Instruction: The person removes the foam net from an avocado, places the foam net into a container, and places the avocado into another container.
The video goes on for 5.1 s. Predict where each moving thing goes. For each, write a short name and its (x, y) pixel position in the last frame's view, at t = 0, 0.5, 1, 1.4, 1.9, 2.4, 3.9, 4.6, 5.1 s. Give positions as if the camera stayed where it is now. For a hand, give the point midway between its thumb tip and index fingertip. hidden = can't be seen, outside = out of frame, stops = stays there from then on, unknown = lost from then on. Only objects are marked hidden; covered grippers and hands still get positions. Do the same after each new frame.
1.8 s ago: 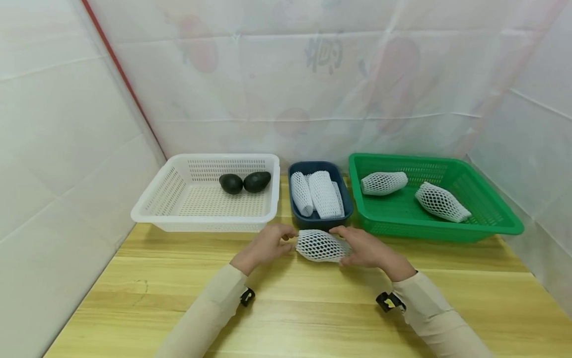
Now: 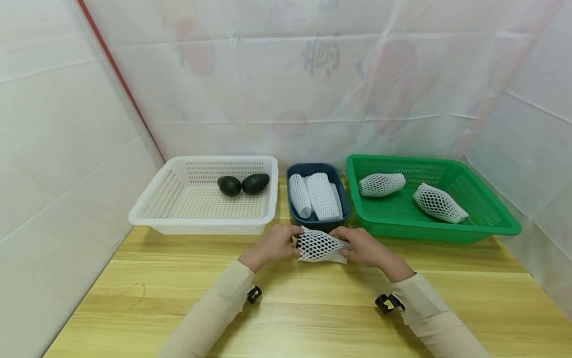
dark green avocado: (313, 245) (306, 245) (304, 246) (304, 247) (303, 247) (296, 246) (291, 245) (284, 248) (273, 247)
white foam net sleeve: (322, 246) (324, 247) (324, 247) (322, 249) (322, 249) (325, 249) (333, 251) (334, 242) (330, 225)
left hand: (306, 245) (301, 246) (301, 244) (307, 247) (307, 248) (302, 251) (297, 250) (290, 253) (280, 253)
right hand: (340, 246) (346, 247) (339, 245) (323, 250) (322, 250) (328, 247) (331, 245) (333, 234) (328, 214)

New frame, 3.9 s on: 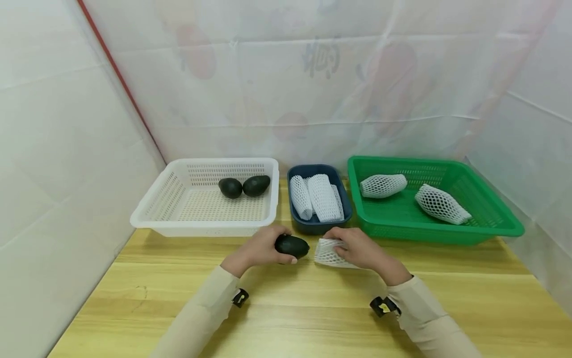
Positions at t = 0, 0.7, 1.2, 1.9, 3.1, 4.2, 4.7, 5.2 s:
dark green avocado: (292, 247) (283, 249) (271, 248) (260, 247) (254, 244) (241, 216) (239, 209) (239, 209)
white foam net sleeve: (334, 253) (335, 243) (330, 226) (318, 205) (306, 193) stops
left hand: (298, 252) (291, 255) (281, 255) (267, 252) (262, 249) (250, 215) (246, 206) (242, 201)
right hand: (332, 247) (334, 235) (329, 215) (323, 187) (325, 181) (308, 209) (295, 212) (289, 215)

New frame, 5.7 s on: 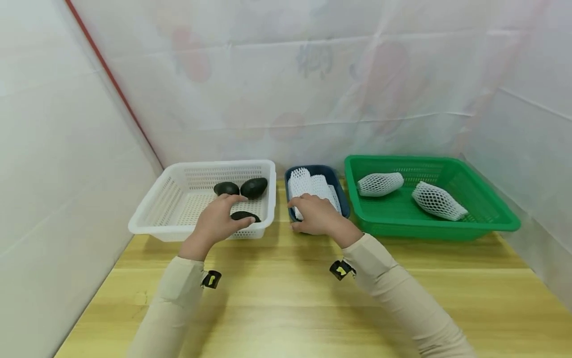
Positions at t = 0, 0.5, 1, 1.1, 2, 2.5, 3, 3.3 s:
left hand: (251, 211) (266, 213) (283, 216) (285, 217) (317, 227) (326, 232) (339, 236) unknown
right hand: (292, 218) (308, 210) (329, 199) (332, 196) (349, 187) (357, 180) (364, 174) unknown

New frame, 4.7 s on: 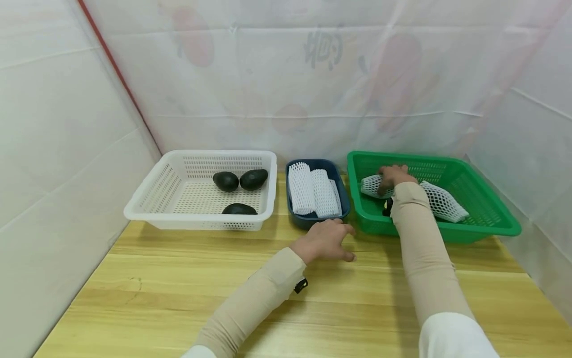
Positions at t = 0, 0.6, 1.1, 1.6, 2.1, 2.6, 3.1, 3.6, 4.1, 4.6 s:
dark green avocado: (378, 185) (380, 182) (379, 173) (381, 170) (383, 172) (385, 177) (374, 187) (365, 195) (355, 200) (348, 205)
white foam net sleeve: (376, 186) (380, 183) (379, 174) (381, 171) (383, 173) (384, 178) (373, 188) (362, 195) (354, 200) (347, 205)
left hand: (361, 249) (357, 242) (355, 236) (347, 234) (337, 230) (323, 228) (314, 231) (307, 237) (300, 239) (294, 243)
right hand: (385, 182) (382, 174) (380, 167) (382, 167) (383, 168) (384, 172) (375, 184) (365, 192) (356, 200) (349, 205)

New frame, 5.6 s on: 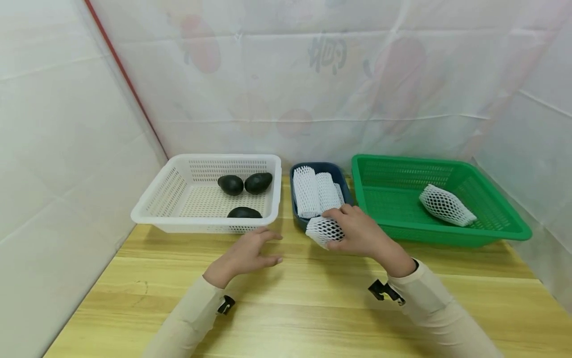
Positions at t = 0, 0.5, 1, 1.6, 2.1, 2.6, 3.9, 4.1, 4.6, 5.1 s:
dark green avocado: (329, 232) (321, 239) (313, 243) (311, 248) stops
white foam net sleeve: (326, 232) (318, 239) (311, 243) (312, 249) (311, 251) (314, 250) (319, 249) stops
left hand: (285, 251) (276, 251) (267, 250) (268, 250) (272, 253) (283, 252) (302, 245) (305, 247) stops
right hand: (330, 233) (320, 241) (313, 245) (316, 242) (318, 245) (327, 249) (339, 249) (341, 249) stops

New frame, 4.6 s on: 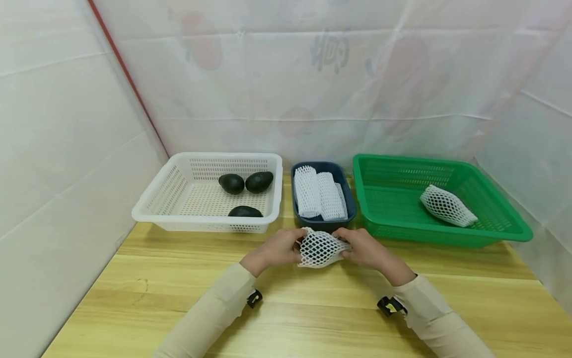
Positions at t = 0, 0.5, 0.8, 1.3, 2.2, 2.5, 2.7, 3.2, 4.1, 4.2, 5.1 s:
dark green avocado: (317, 249) (315, 248) (312, 246) (307, 249) (306, 248) (306, 247) (306, 248) (302, 249) (299, 250) (299, 250) (294, 251)
right hand: (342, 249) (345, 250) (349, 251) (351, 252) (336, 250) stops

